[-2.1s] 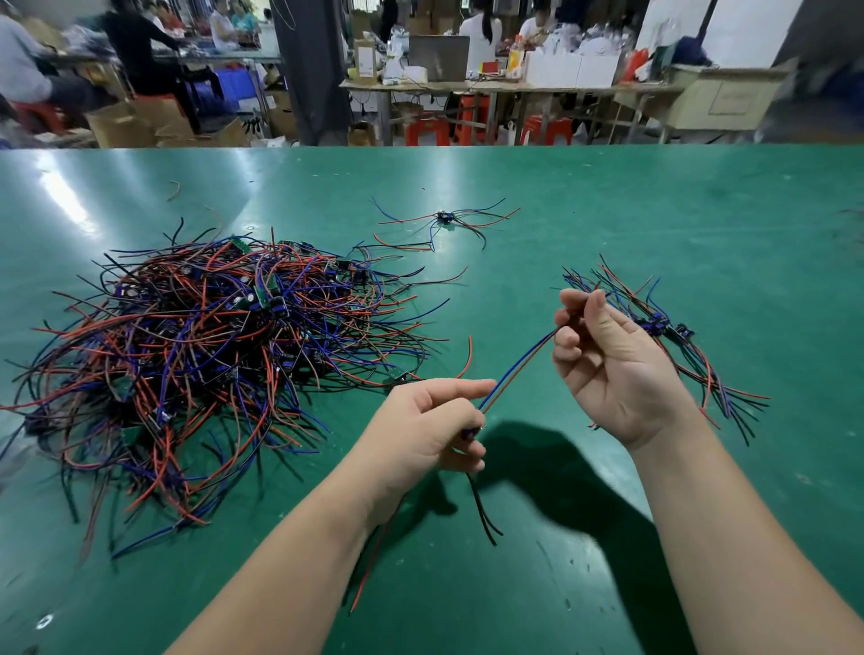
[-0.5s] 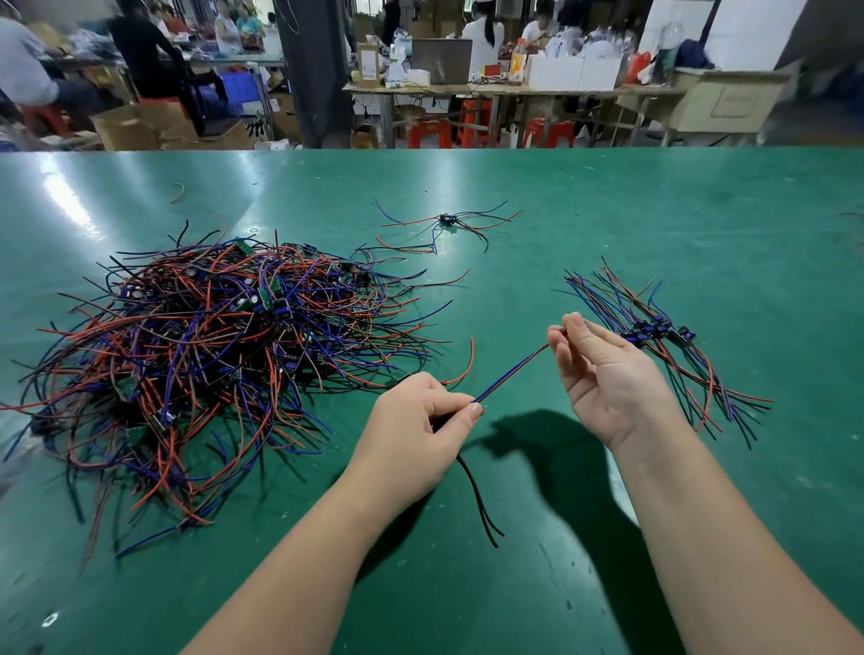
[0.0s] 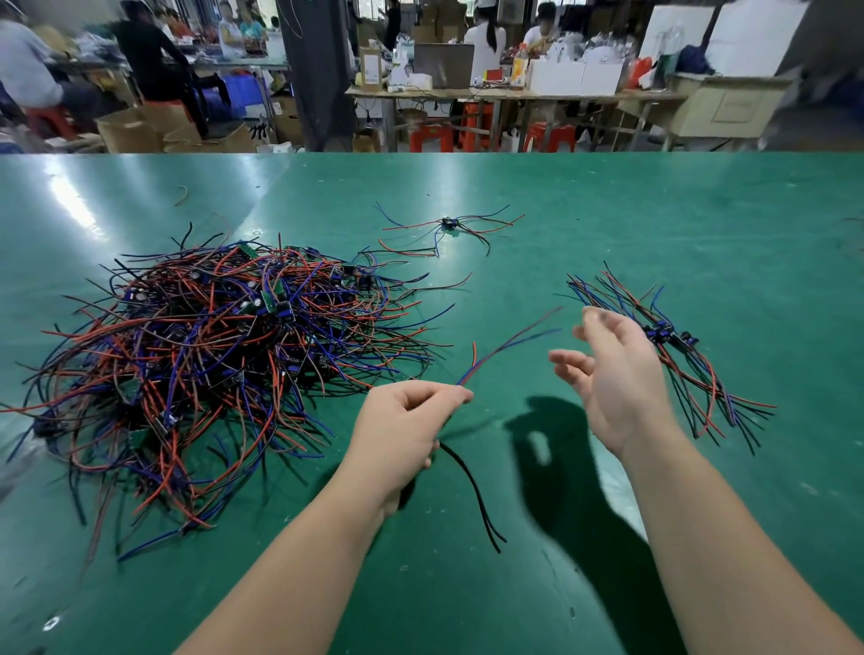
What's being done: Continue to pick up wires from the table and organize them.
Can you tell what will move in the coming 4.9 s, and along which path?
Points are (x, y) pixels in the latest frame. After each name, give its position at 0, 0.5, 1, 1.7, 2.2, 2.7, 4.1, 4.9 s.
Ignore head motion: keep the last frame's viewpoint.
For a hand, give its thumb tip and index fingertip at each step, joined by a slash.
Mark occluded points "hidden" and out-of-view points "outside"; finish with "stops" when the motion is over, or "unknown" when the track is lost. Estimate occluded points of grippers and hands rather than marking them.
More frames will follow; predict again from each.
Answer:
small circuit module with red, blue and black wires: (439, 408) (474, 382) (700, 330) (686, 328) stops
small circuit module with red, blue and black wires: hidden hidden hidden hidden (406, 391) (422, 399) (472, 393) (472, 408)
left hand: (464, 390)/(471, 401) (439, 352)/(490, 379) (439, 368)/(453, 375) (442, 389)/(449, 383) (415, 386)/(431, 377) (424, 343)/(416, 338) (488, 395)/(485, 410) (491, 395)/(490, 412)
right hand: (584, 313)/(576, 314) (464, 390)/(469, 378) (702, 326)/(705, 324) (664, 330)/(687, 314) (463, 428)/(466, 440) (424, 411)/(422, 370) (468, 372)/(471, 381) (546, 319)/(535, 318)

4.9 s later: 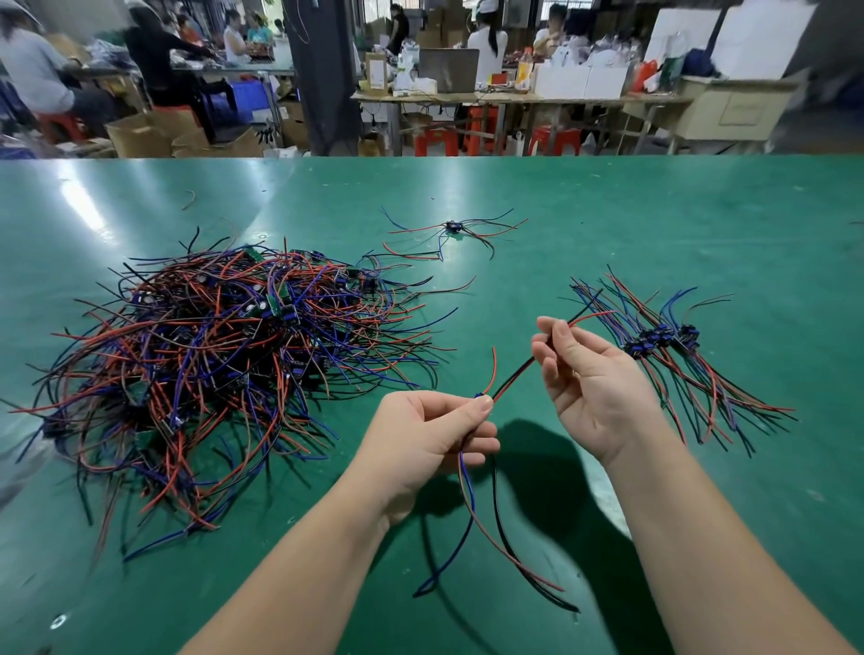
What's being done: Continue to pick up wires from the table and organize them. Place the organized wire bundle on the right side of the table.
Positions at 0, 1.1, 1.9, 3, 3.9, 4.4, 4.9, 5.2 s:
small circuit module with red, blue and black wires: (475, 412) (483, 421) (467, 390) (502, 424) (496, 419) (527, 455) (519, 445) (521, 449)
left hand: (494, 399)/(493, 416) (502, 415)/(502, 432) (469, 383)/(465, 385) (504, 434)/(497, 440) (501, 431)/(496, 422) (526, 465)/(529, 460) (521, 453)/(524, 449) (523, 458)/(522, 451)
right hand: (549, 324)/(539, 323) (593, 308)/(592, 308) (568, 347)/(585, 323) (495, 398)/(512, 383) (488, 381)/(492, 381) (559, 361)/(559, 349) (539, 352)/(549, 343) (558, 335)/(562, 335)

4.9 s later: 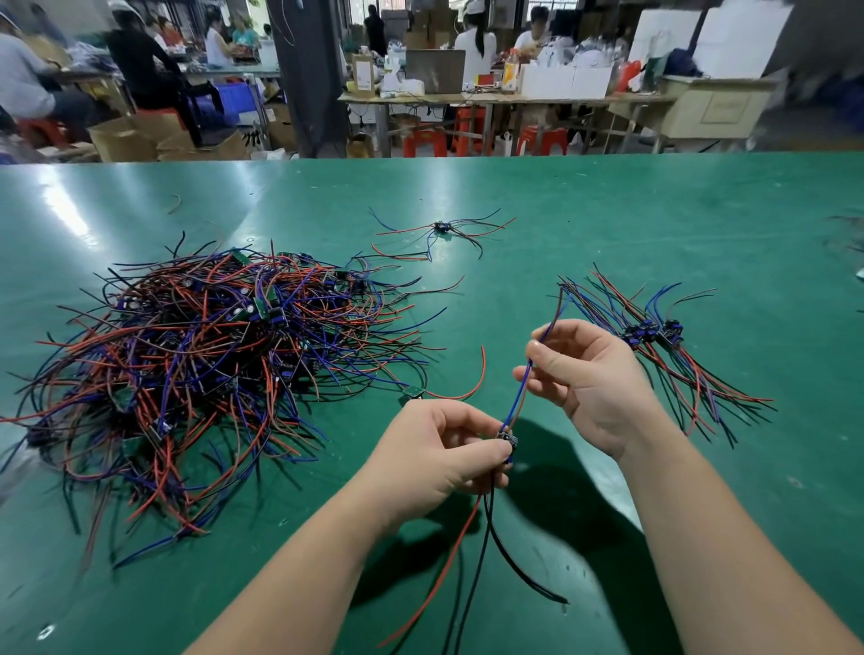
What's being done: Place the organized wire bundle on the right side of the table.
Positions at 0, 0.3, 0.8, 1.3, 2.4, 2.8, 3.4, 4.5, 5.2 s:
small circuit module with red, blue and black wires: (505, 440) (507, 444) (510, 457) (503, 459) (582, 301) (590, 326) (583, 333) stops
small circuit module with red, blue and black wires: (409, 398) (409, 398) (409, 398) (409, 398) hidden hidden (403, 404) (354, 328) (451, 390)
loose black wire: (502, 548) (502, 548) (502, 548) (502, 548) (502, 548) (502, 548) (497, 490) hidden hidden
left hand: (509, 449)/(511, 444) (511, 454)/(509, 446) (512, 464)/(511, 454) (507, 462)/(504, 453) (437, 405)/(464, 379) (426, 411)/(444, 390) (413, 401)/(411, 368) (342, 315)/(390, 311) (456, 373)/(461, 412)
right hand: (525, 349)/(535, 339) (543, 332)/(547, 332) (556, 324)/(564, 326) (594, 312)/(585, 340) (583, 307)/(578, 301) (594, 323)/(597, 325) (491, 479)/(491, 484) (506, 356)/(481, 353) (474, 354)/(469, 360)

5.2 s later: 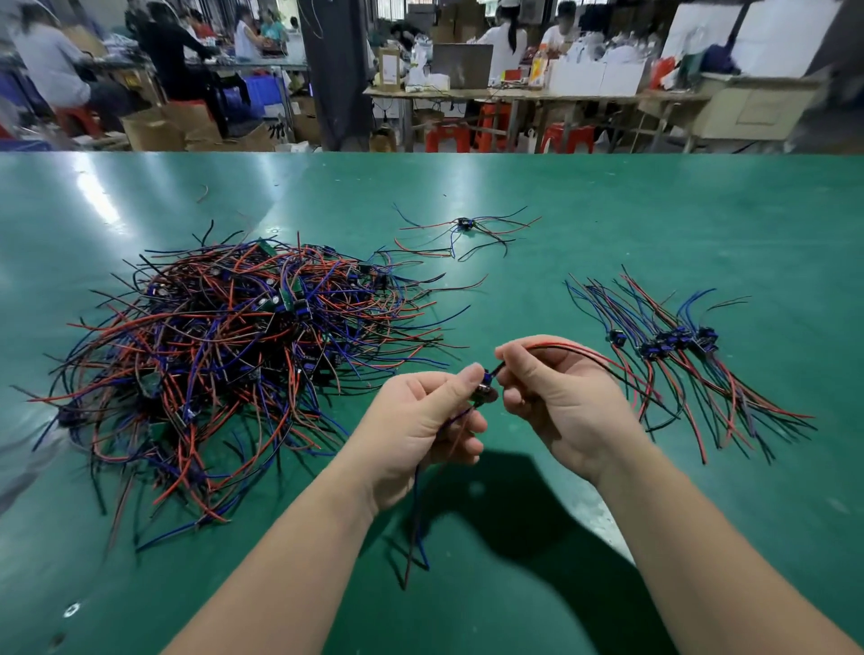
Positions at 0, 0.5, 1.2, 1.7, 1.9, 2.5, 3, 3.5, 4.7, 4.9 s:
small circuit module with red, blue and black wires: (482, 392) (469, 411) (479, 413) (470, 411) (467, 414) (484, 417) (475, 363) (510, 380) (529, 471) (530, 479)
left hand: (486, 373)/(489, 414) (488, 393)/(485, 396) (501, 410)/(506, 421) (491, 407)/(495, 418) (490, 411)/(494, 423) (495, 389)/(508, 412) (460, 358)/(465, 354) (522, 416)/(501, 399) (531, 454)/(533, 470) (536, 462)/(537, 475)
right hand: (504, 355)/(498, 360) (507, 365)/(512, 373) (535, 342)/(547, 352) (560, 327)/(584, 341) (573, 323)/(578, 331) (610, 314)/(583, 316) (512, 405)/(483, 348) (521, 344)/(511, 339) (553, 347)/(552, 335) (561, 342)/(568, 350)

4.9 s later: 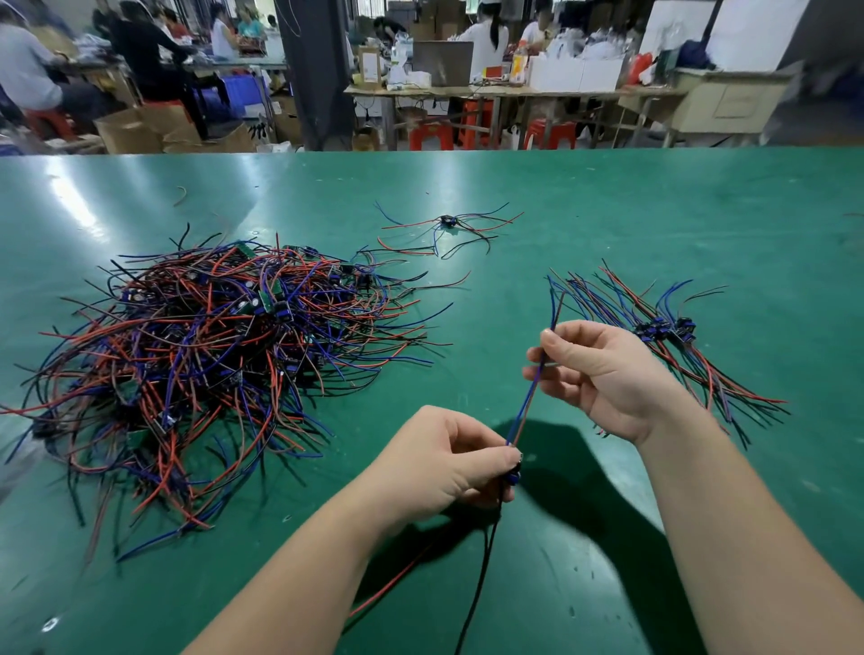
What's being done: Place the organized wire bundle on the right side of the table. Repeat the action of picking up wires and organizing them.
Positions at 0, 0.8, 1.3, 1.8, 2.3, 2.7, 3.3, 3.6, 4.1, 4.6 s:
small circuit module with red, blue and black wires: (510, 473) (513, 471) (513, 464) (477, 389) (618, 352) stops
small circuit module with red, blue and black wires: hidden hidden hidden hidden hidden hidden (281, 358) (385, 287) (496, 343) (486, 366)
left hand: (518, 456)/(519, 469) (522, 454)/(519, 462) (521, 444)/(519, 454) (453, 393)/(471, 379) (428, 396)/(453, 380) (356, 358)/(351, 311) (286, 351)/(275, 348) (374, 328)/(376, 327) (464, 372)/(467, 386) (473, 366)/(466, 418)
right hand: (540, 336)/(548, 344) (576, 318)/(595, 333) (594, 304)/(581, 325) (471, 396)/(465, 382) (628, 357)/(613, 356) (511, 361)/(509, 355) (469, 406)/(458, 405) (466, 394)/(452, 392) (509, 345)/(497, 326) (497, 363)/(491, 333)

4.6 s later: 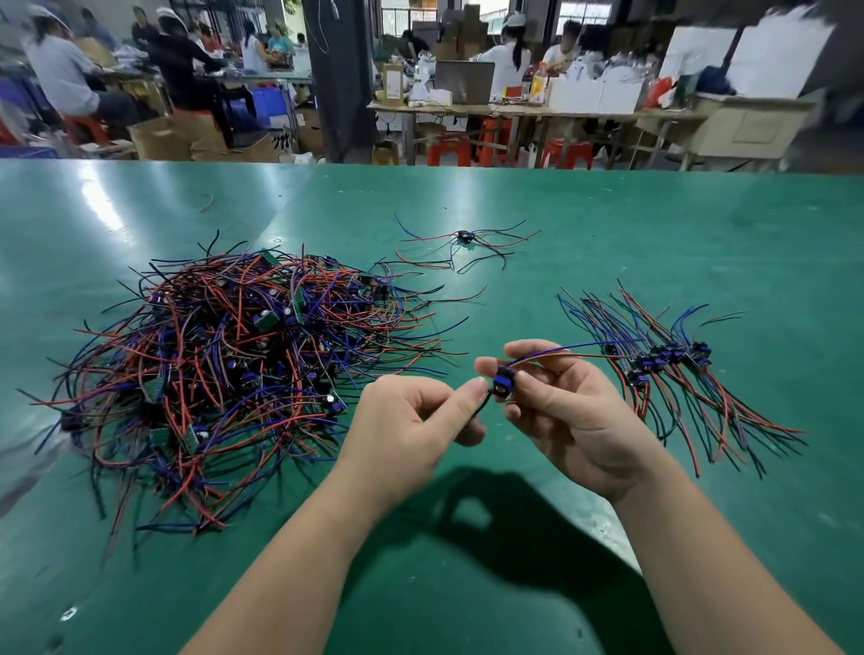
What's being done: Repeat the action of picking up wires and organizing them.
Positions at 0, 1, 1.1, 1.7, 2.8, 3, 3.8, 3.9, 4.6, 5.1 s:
small circuit module with red, blue and black wires: (502, 382) (526, 462) (521, 462) (514, 437) (508, 446) (518, 472) (462, 403) (461, 404) (586, 311) (617, 346)
left hand: (490, 381)/(480, 432) (545, 477)/(530, 487) (541, 476)/(523, 487) (530, 444)/(511, 436) (519, 457)/(511, 441) (529, 487)/(515, 465) (470, 399)/(456, 397) (465, 395)/(453, 397) (499, 410)/(508, 376) (457, 403)/(475, 391)
right hand: (513, 380)/(508, 350) (576, 351)/(578, 341) (574, 351)/(577, 339) (610, 325)/(586, 325) (547, 357)/(536, 370) (572, 358)/(578, 356) (560, 348)/(554, 380) (490, 394)/(502, 389) (584, 310)/(586, 309) (624, 338)/(622, 340)

